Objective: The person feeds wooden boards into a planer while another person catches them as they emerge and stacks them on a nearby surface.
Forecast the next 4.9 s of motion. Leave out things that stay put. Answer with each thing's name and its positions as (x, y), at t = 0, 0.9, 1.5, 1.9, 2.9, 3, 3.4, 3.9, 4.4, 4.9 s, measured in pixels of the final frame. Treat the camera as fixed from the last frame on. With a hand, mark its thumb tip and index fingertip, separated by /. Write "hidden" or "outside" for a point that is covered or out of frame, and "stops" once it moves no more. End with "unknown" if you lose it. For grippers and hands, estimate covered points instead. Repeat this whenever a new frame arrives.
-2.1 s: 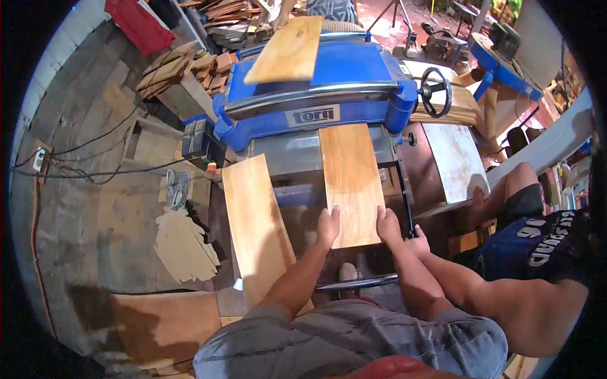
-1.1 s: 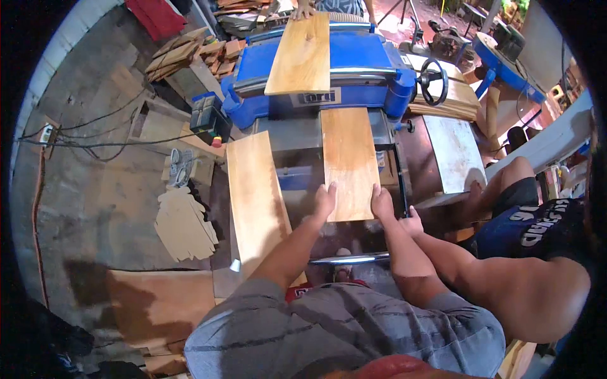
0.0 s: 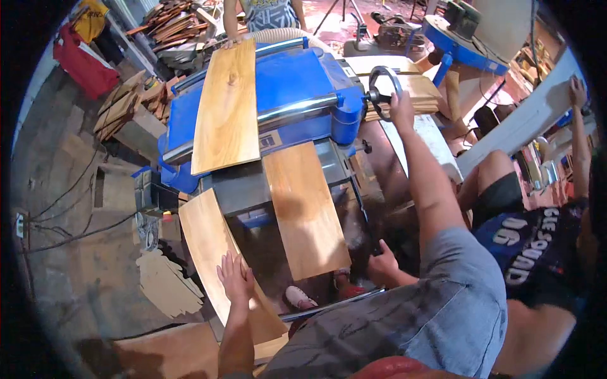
orange-brown wooden board: (306, 208) (306, 208) (308, 205) (303, 196) (297, 179) (296, 176) (294, 168) (295, 159) stops
yellow wooden board with a knot: (228, 102) (228, 102) (228, 102) (228, 102) (228, 102) (228, 102) (228, 102) (228, 102) (227, 122) (241, 221)
left hand: (247, 271)/(239, 256) (248, 270)/(238, 255) (305, 257)/(303, 260) (300, 240)/(298, 246) (290, 214)/(290, 220) (290, 209)/(287, 216) (281, 204)/(274, 210) (210, 185)/(213, 182) (208, 185)/(212, 176) (217, 316)/(223, 300)
right hand: (392, 92)/(397, 93) (399, 115)/(398, 109) (400, 76)/(398, 70) stops

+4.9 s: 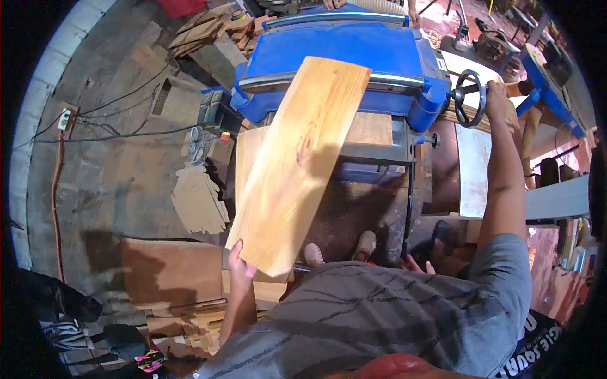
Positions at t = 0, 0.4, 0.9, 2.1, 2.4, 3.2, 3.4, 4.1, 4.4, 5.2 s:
yellow wooden board with a knot: (298, 161) (288, 193) (287, 214) (263, 209) (249, 211) (258, 210) (261, 212) (257, 209) stops
left hand: (238, 242)/(249, 229) (231, 272)/(240, 259) (242, 274)/(249, 264) (210, 280)/(222, 268) (223, 286)/(227, 278) (247, 278)/(261, 279) (251, 278)/(260, 284) (246, 277)/(256, 278) stops
right hand: (488, 89)/(489, 85) (488, 90)/(488, 85) (489, 90)/(488, 85) (482, 80)/(483, 78) (465, 93)/(465, 88) (476, 131)/(473, 125) (471, 128)/(469, 123) (472, 128)/(472, 123) (473, 128)/(471, 123) (475, 130)/(476, 127)

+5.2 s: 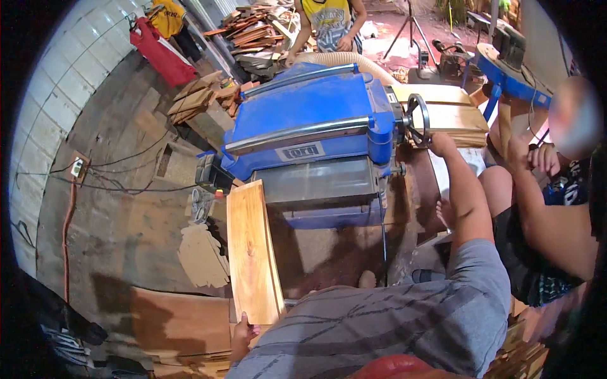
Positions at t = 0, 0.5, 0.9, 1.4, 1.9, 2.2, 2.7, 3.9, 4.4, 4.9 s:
orange-brown wooden board: hidden hidden (286, 41) (286, 41) (342, 89) (340, 91) (335, 188) (316, 229) (320, 215) (321, 217)
left hand: (242, 313)/(255, 320) (242, 312)/(255, 319) (243, 312)/(255, 318) (244, 313)/(252, 314) (255, 323)/(268, 326) (301, 316)/(310, 320) (320, 257)/(318, 248) (308, 274)/(303, 270) (311, 257)/(311, 255) (313, 257)/(310, 258)
right hand: (431, 146)/(432, 143) (433, 128)/(437, 126) (433, 135)/(435, 131) (391, 148)/(403, 137) (368, 118)/(382, 112) (363, 119)/(368, 124) (362, 262)/(350, 249) (291, 125)/(294, 114) (307, 137)/(309, 126) (309, 136)/(311, 127)

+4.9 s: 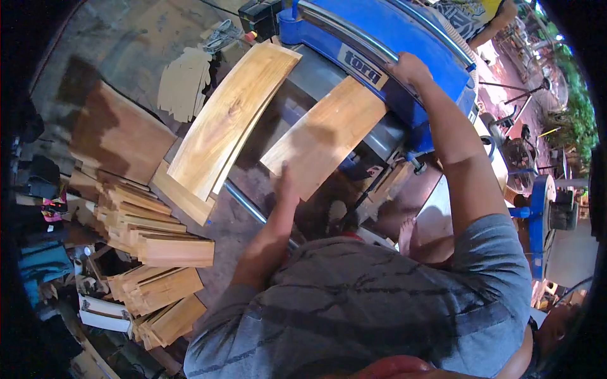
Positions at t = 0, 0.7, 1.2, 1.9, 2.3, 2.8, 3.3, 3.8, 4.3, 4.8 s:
orange-brown wooden board: (325, 135) (325, 136) (333, 133) (337, 127) (331, 130) (342, 140) (350, 130) (357, 123) (362, 115) (369, 109)
black handwheel: (487, 150) (487, 150) (474, 158) (474, 159) (473, 160) (474, 157) (474, 157) (480, 152) stops
left hand: (285, 163)/(281, 160) (285, 162)/(281, 165) (288, 164)/(290, 164) (285, 163)/(285, 160) (280, 165)/(274, 162) (294, 178)/(291, 174) (306, 159)/(305, 160) (317, 145)/(321, 145) (322, 135)/(329, 140) (330, 126)/(335, 129)
right hand: (389, 66)/(398, 61) (386, 64)/(399, 59) (476, 186)/(474, 178) (496, 145)/(494, 152) (486, 143)/(484, 146) (500, 138)/(497, 148) (486, 166)/(486, 178) (509, 117)/(506, 119) (407, 85)/(418, 76) (407, 83)/(416, 82)

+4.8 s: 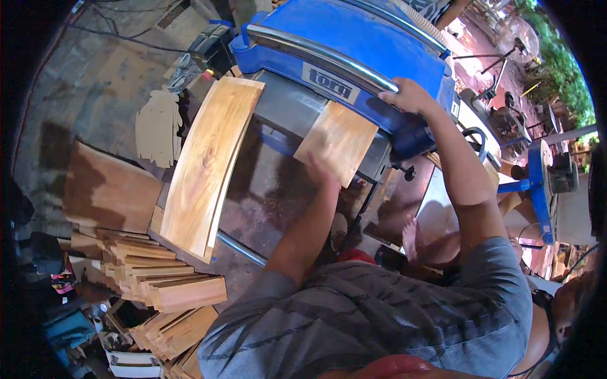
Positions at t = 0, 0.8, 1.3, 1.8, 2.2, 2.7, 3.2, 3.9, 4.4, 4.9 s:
yellow wooden board with a knot: (207, 161) (207, 161) (210, 159) (208, 164) (216, 159) (218, 159) (235, 189) (301, 220) (285, 231) (231, 200)
pale wooden board: (225, 184) (225, 184) (225, 184) (225, 184) (231, 195) (235, 182) (253, 238) (332, 228) (315, 208) (315, 208)
left hand: (309, 154)/(315, 153) (316, 135)/(305, 144) (175, 220)/(165, 221) (162, 223)/(163, 225) (182, 178)/(177, 177) (201, 146)/(195, 148) (222, 175)/(219, 167) (247, 251)/(239, 248) (219, 265)/(227, 262) (180, 248)/(187, 242)

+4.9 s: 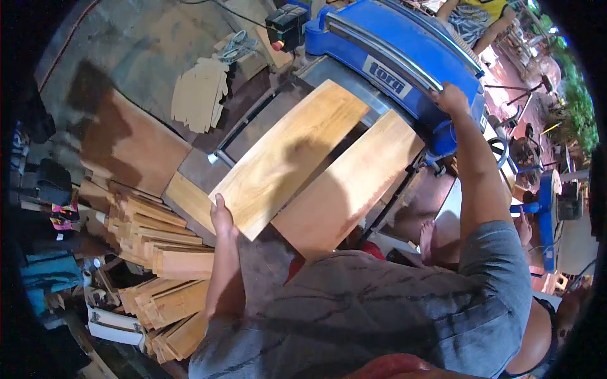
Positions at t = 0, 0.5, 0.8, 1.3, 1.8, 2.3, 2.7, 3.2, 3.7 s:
yellow wooden board with a knot: (287, 154) (307, 114) (315, 100) (318, 93) (322, 87) (331, 82) (338, 75) (343, 76) (346, 74)
left hand: (219, 194)/(226, 191) (245, 145)/(245, 149) (257, 130)/(258, 131) (262, 121)/(268, 124) (264, 116)/(285, 110) (273, 107)/(290, 105) (283, 95)/(302, 97) (293, 87)/(309, 87) (322, 174)/(316, 174)

